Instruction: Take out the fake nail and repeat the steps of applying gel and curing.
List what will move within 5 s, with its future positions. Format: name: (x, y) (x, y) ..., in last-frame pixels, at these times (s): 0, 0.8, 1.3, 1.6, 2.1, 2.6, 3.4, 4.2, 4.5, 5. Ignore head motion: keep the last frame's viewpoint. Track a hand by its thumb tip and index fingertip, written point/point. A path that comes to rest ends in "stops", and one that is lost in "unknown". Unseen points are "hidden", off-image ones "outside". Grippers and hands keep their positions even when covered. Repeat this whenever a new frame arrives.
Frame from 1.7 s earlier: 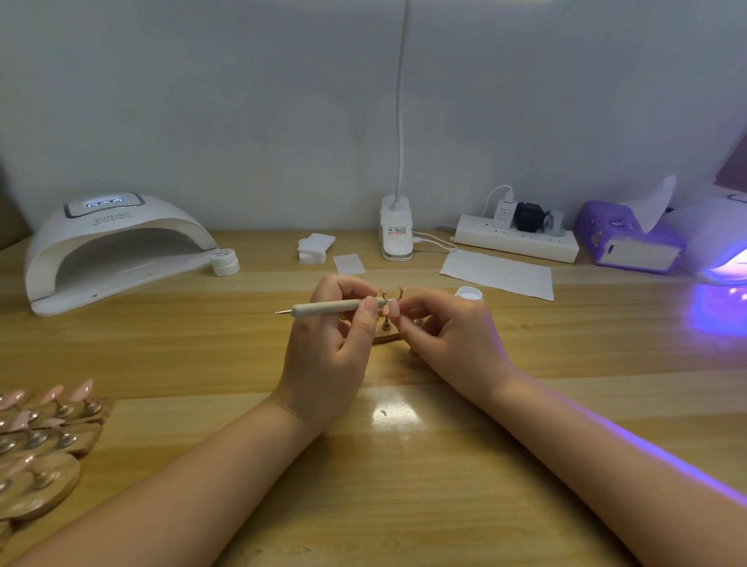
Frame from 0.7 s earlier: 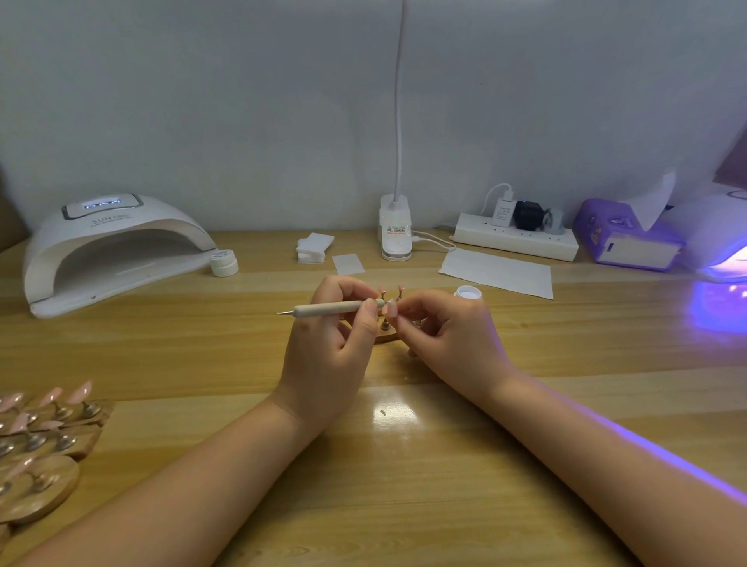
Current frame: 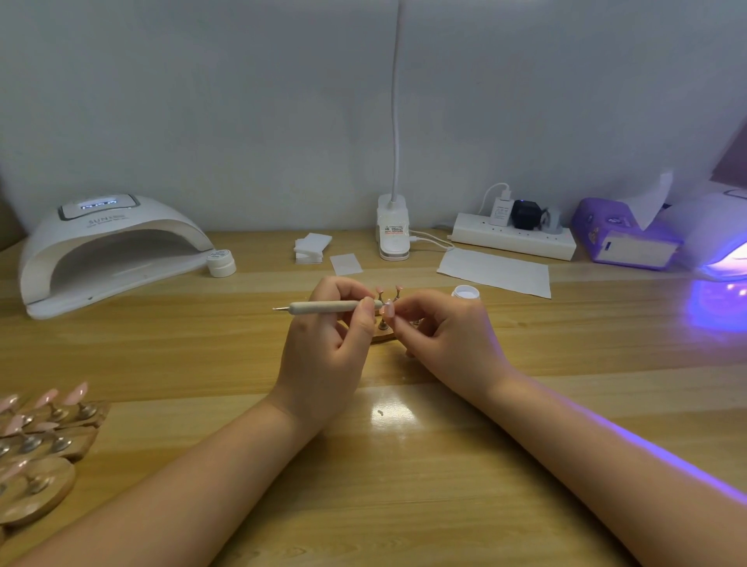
white dotting tool: (330, 306) (323, 304) (326, 304) (326, 305) (328, 305) (325, 308) (337, 330) (339, 326) (338, 323) (332, 309)
left hand: (372, 298)/(376, 299) (368, 291)/(370, 292) (370, 295)/(373, 298) (370, 295)/(373, 299) (372, 296)/(374, 300) (369, 295)/(369, 293) (373, 311)/(384, 313) (373, 309)/(384, 311) (374, 307)/(385, 308) (369, 295)/(377, 292)

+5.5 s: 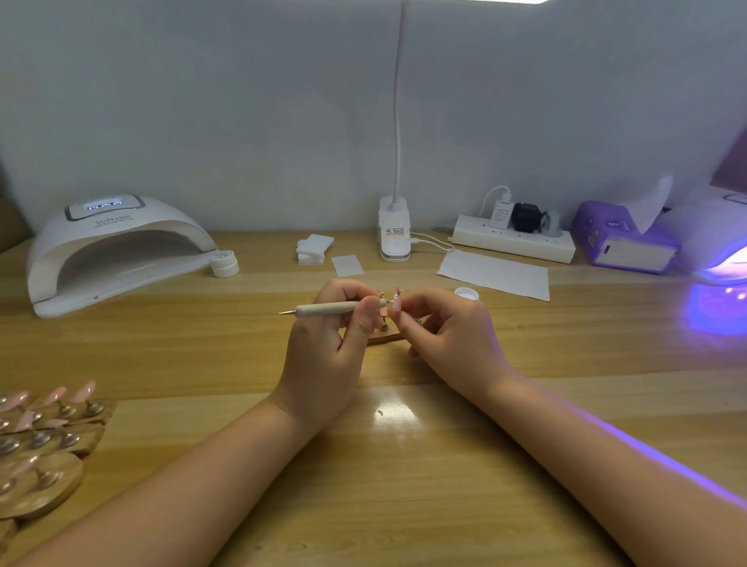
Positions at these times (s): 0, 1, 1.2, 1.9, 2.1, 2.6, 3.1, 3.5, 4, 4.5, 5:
white dotting tool: (335, 307) (330, 309) (331, 310) (321, 303) (323, 304) (321, 305) (321, 305) (322, 306) (326, 267) stops
small white gel jar: (466, 295) (466, 295) (466, 295) (466, 295) (466, 295) (466, 295) (466, 295) (465, 302) (410, 275) (395, 287) (397, 281)
pink fake nail on metal stand: (396, 305) (397, 306) (398, 306) (395, 314) (399, 319) (416, 310) (416, 318) stops
left hand: (375, 294)/(380, 295) (370, 295)/(377, 296) (371, 296)/(378, 300) (353, 286)/(362, 287) (356, 288)/(366, 288) (356, 290)/(365, 290) (356, 290)/(365, 291) (359, 292)/(369, 292) (371, 258)/(376, 269) (357, 263)/(367, 271) (359, 267)/(364, 275)
right hand: (395, 313)/(391, 309) (395, 314)/(389, 309) (395, 315)/(391, 310) (394, 317)/(392, 317) (400, 320)/(393, 318) (405, 313)/(423, 325) (459, 313)/(485, 254) (451, 307)/(477, 261) (397, 303)/(414, 219) (386, 314)/(396, 231) (390, 305)/(397, 222)

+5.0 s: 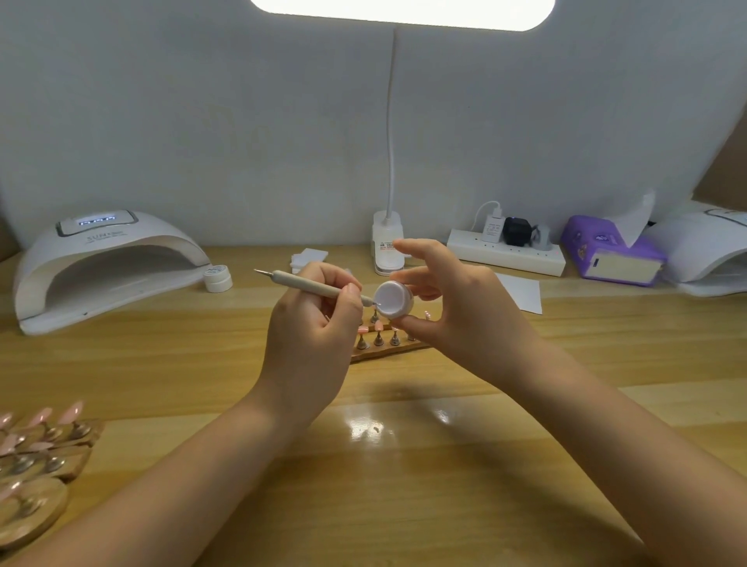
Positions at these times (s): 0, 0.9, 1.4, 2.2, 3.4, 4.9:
white dotting tool: (319, 288) (325, 291) (311, 274) (289, 277) (295, 306) (321, 321)
small white gel jar: (393, 299) (395, 298) (392, 301) (398, 295) hidden (465, 311)
left hand: (355, 283)/(359, 291) (360, 283)/(367, 292) (344, 257)/(350, 276) (300, 249)/(321, 279) (322, 296)/(331, 298) (354, 308)/(359, 309)
right hand: (385, 320)/(391, 237) (386, 319)/(394, 238) (382, 319)/(392, 240) (382, 316)/(405, 243) (416, 306)/(430, 319) (386, 331)/(384, 330)

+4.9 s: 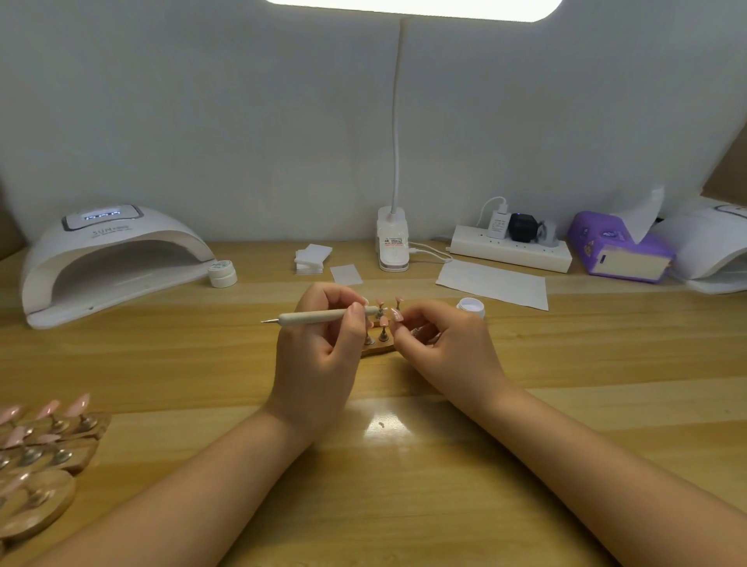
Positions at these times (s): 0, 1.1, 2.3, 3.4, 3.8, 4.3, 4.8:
white dotting tool: (327, 316) (334, 322) (333, 322) (320, 313) (335, 319) (341, 327) (340, 326)
pink fake nail on metal stand: (397, 318) (396, 319) (397, 316) (404, 304) (403, 311) stops
left hand: (360, 302)/(365, 303) (369, 308)/(376, 309) (368, 307)/(375, 311) (351, 295)/(356, 283) (368, 302)/(375, 292) (375, 308)/(382, 300) (376, 307)/(383, 300)
right hand: (391, 326)/(389, 325) (394, 324)/(390, 322) (395, 324)/(391, 320) (402, 313)/(398, 307) stops

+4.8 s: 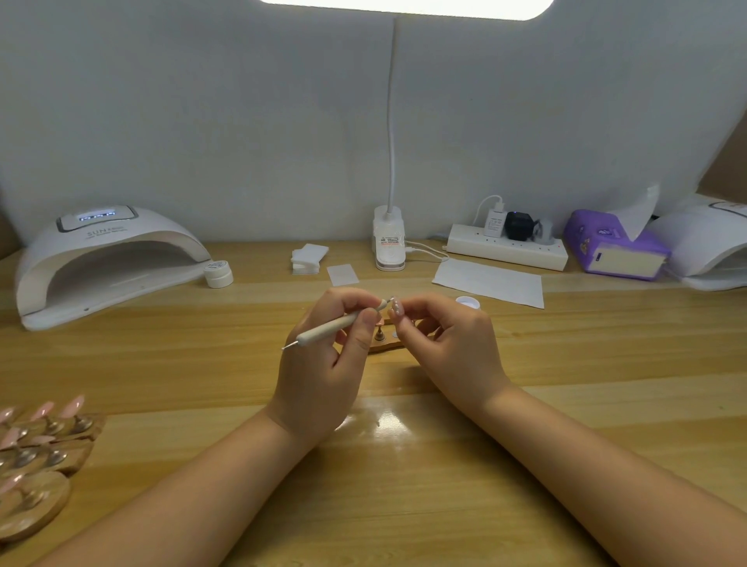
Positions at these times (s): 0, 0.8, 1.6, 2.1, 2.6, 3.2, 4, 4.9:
white dotting tool: (335, 325) (324, 317) (323, 313) (319, 312) (320, 313) (331, 303) (322, 263) (321, 255)
small white gel jar: (467, 304) (467, 304) (467, 304) (467, 304) (465, 303) (396, 303) (387, 308) (382, 312)
pink fake nail on metal stand: (398, 310) (395, 310) (395, 326) stops
left hand: (371, 306)/(377, 299) (355, 298)/(362, 289) (351, 296)/(360, 290) (349, 296)/(358, 288) (351, 297)/(360, 289) (368, 294)/(373, 298) (358, 266)/(365, 279) (353, 260)/(360, 274)
right hand: (396, 314)/(388, 306) (394, 315)/(388, 311) (394, 327)/(397, 339) (460, 302)/(483, 271) (454, 309)/(473, 295) (391, 322)/(401, 291) (379, 327)/(392, 301) (371, 331)/(387, 304)

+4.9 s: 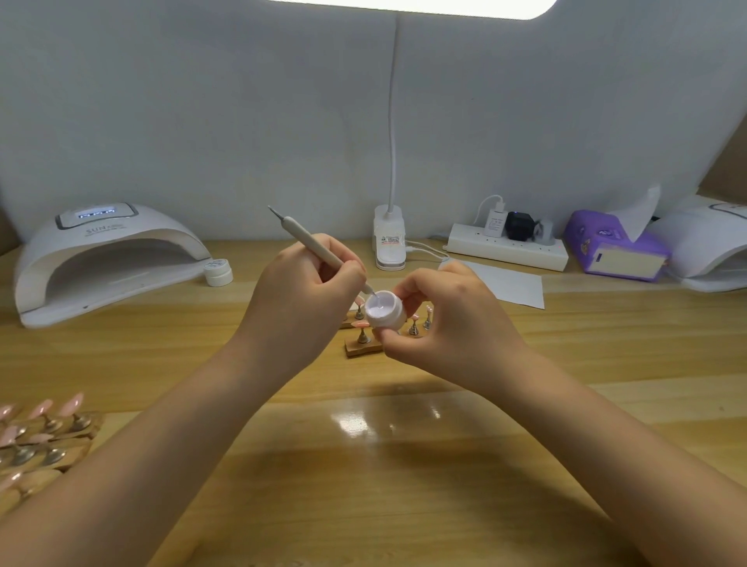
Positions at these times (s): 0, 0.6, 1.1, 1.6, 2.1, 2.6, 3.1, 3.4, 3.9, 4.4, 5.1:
white dotting tool: (322, 254) (309, 255) (305, 258) (304, 258) (303, 260) (302, 261) (303, 264) (297, 259) (300, 256) (293, 288) (318, 312)
small white gel jar: (384, 311) (384, 304) (388, 301) (391, 298) (394, 296) (392, 295) (393, 295) (403, 287) (462, 300) (464, 310) (464, 310)
long wooden nail holder: (372, 347) (372, 347) (372, 347) (372, 347) (372, 347) (372, 347) (372, 347) (372, 347) (372, 347) (372, 347) (399, 344)
left hand: (354, 259)/(361, 273) (334, 264)/(349, 275) (332, 261)/(353, 278) (331, 261)/(354, 277) (335, 267)/(350, 273) (334, 269)/(351, 272) (336, 266)/(351, 271) (325, 252)/(342, 261) (317, 235)/(333, 260) (313, 275)/(325, 289) (335, 290)/(361, 306)
right hand: (372, 330)/(388, 304) (372, 325)/(388, 297) (374, 320)/(390, 294) (376, 316)/(394, 293) (378, 313)/(396, 293) (375, 314)/(396, 293) (377, 313)/(397, 293) (385, 304)/(409, 286) (446, 303)/(469, 295) (457, 306)/(477, 282) (392, 332)/(390, 330)

